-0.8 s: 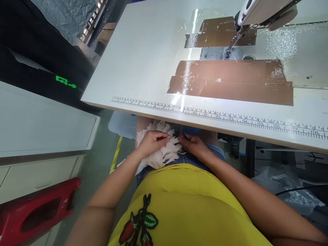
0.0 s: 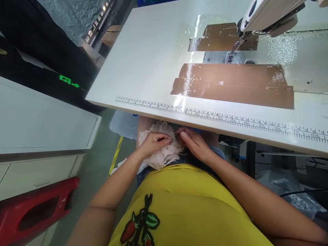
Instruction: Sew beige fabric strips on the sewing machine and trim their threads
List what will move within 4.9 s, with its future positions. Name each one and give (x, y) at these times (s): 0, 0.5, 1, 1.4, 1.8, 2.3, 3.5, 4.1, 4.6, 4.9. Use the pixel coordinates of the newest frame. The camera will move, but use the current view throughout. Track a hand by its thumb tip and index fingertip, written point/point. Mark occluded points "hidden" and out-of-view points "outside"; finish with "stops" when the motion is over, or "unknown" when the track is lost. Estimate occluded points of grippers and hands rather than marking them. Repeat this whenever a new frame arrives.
small black thread snips: (179, 135) (176, 139) (181, 143) (182, 142) (187, 139) (182, 140) (182, 145) (177, 139) (174, 146) (173, 146)
left hand: (173, 140)/(172, 142) (173, 141)/(173, 142) (169, 139)/(169, 137) (171, 150)/(173, 149) (169, 147)/(169, 149) (168, 145)/(168, 148) (165, 144)/(169, 143) (169, 144)/(168, 146) (171, 142)/(170, 144) (171, 143)/(170, 144)
right hand: (180, 134)/(178, 138) (175, 141)/(173, 143) (173, 145)/(175, 149) (175, 143)/(177, 148) (179, 140)/(181, 145) (174, 142)/(177, 146) (174, 145)/(176, 150) (173, 141)/(173, 145) (171, 149)/(169, 149) (170, 149)/(169, 151)

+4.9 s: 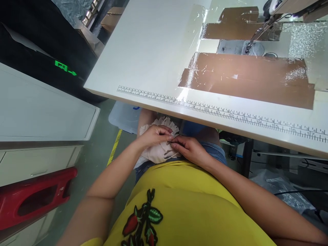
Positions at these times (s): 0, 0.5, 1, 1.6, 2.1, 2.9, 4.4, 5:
small black thread snips: (176, 141) (177, 141) (177, 141) (183, 145) (184, 138) (183, 140) hidden hidden
left hand: (174, 138)/(172, 140) (174, 138)/(172, 139) (174, 138)/(172, 139) (142, 129)/(142, 134) (158, 141)/(160, 134) (173, 139)/(173, 140) unknown
right hand: (172, 145)/(171, 147) (173, 145)/(171, 146) (173, 145)/(172, 147) (178, 148)/(176, 146) (176, 138)/(178, 142) (182, 141)/(181, 140) (176, 148)/(181, 140) (180, 143)/(184, 142)

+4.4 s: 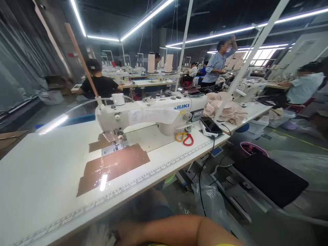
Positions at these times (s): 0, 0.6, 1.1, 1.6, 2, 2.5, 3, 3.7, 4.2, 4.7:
small black thread snips: hidden hidden (128, 220) (110, 241) (123, 219) (119, 215) (105, 243) (103, 245) outside outside
right hand: outside/(112, 245) outside/(115, 243) (118, 230)/(121, 230) outside (113, 228)/(122, 232) (110, 224)/(113, 230) outside/(100, 245) outside outside outside

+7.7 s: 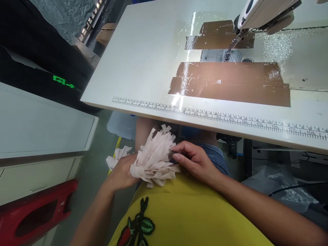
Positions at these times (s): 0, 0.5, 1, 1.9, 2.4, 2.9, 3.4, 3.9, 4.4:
bundle of beige fabric strips: (149, 161) (149, 162) (150, 162) (152, 153) (156, 149) (156, 151) (158, 153) (159, 156) (159, 156)
small black thread snips: (175, 152) (176, 150) (176, 154) (185, 137) (187, 138) (188, 140) (193, 145) (178, 147) (176, 147)
left hand: (144, 171)/(146, 162) (145, 172)/(147, 162) (145, 172)/(148, 161) (146, 148)/(148, 141) (159, 165)/(158, 131) (167, 156)/(167, 143) (165, 154)/(166, 148) (174, 152)/(169, 143) (175, 150)/(170, 142)
right hand: (175, 155)/(173, 153) (176, 153)/(174, 151) (176, 159)/(174, 150) (176, 138)/(178, 143) (180, 139)/(179, 140) (183, 141)/(178, 138) (196, 146)/(186, 143) (177, 152)/(172, 144) (179, 150)/(176, 147)

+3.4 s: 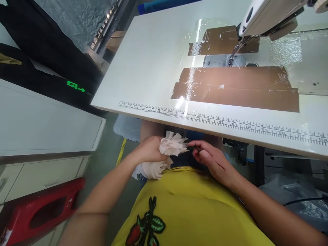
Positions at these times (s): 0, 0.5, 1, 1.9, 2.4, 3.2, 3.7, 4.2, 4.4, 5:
bundle of beige fabric strips: (161, 155) (162, 159) (162, 158) (162, 158) (162, 158) (152, 156) (137, 160) (140, 170) (142, 171) (145, 177)
small black thread snips: (195, 148) (180, 150) (179, 150) (178, 150) (181, 148) (191, 145) (185, 143) (172, 156) stops
left hand: (167, 156)/(168, 150) (177, 155)/(172, 146) (178, 153)/(173, 145) (178, 151)/(173, 145) (176, 152)/(172, 144) (153, 160)/(154, 146) (135, 161)/(134, 151) (137, 175)/(135, 165) (139, 178)/(139, 164) (144, 181)/(146, 170)
right hand: (198, 150)/(188, 147) (179, 155)/(174, 147) (181, 154)/(179, 150) (181, 152)/(178, 150) (184, 152)/(180, 149) (181, 148)/(180, 141) (176, 145)/(179, 150) (175, 158)/(172, 158) (175, 161)/(171, 160) (175, 158)/(174, 159)

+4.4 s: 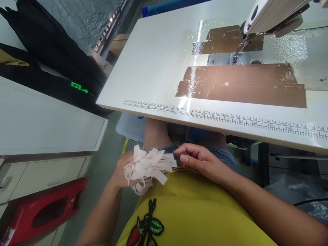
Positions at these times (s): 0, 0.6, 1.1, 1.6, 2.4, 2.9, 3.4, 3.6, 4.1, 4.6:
bundle of beige fabric strips: (148, 167) (152, 173) (154, 178) (155, 178) (158, 177) (159, 176) (159, 177) (160, 176) (159, 178) (160, 179)
small black thread snips: (178, 155) (179, 153) (173, 163) (172, 164) (173, 165) (175, 164) (175, 161) (176, 160) (166, 165) (173, 154)
left hand: (145, 174)/(145, 160) (150, 177)/(152, 166) (154, 182)/(155, 173) (154, 180)/(156, 172) (160, 179)/(161, 171) (159, 179)/(160, 171) (160, 179)/(161, 171) (161, 178)/(162, 170) (159, 178)/(161, 172) (158, 178)/(160, 172)
right hand: (182, 157)/(177, 156) (182, 154)/(180, 156) (175, 162)/(174, 165) (174, 162)/(174, 167) (177, 167)/(173, 167) (179, 168)/(175, 168) (178, 164)/(176, 166) (178, 163)/(175, 164) (169, 169)/(165, 168) (175, 156)/(173, 157)

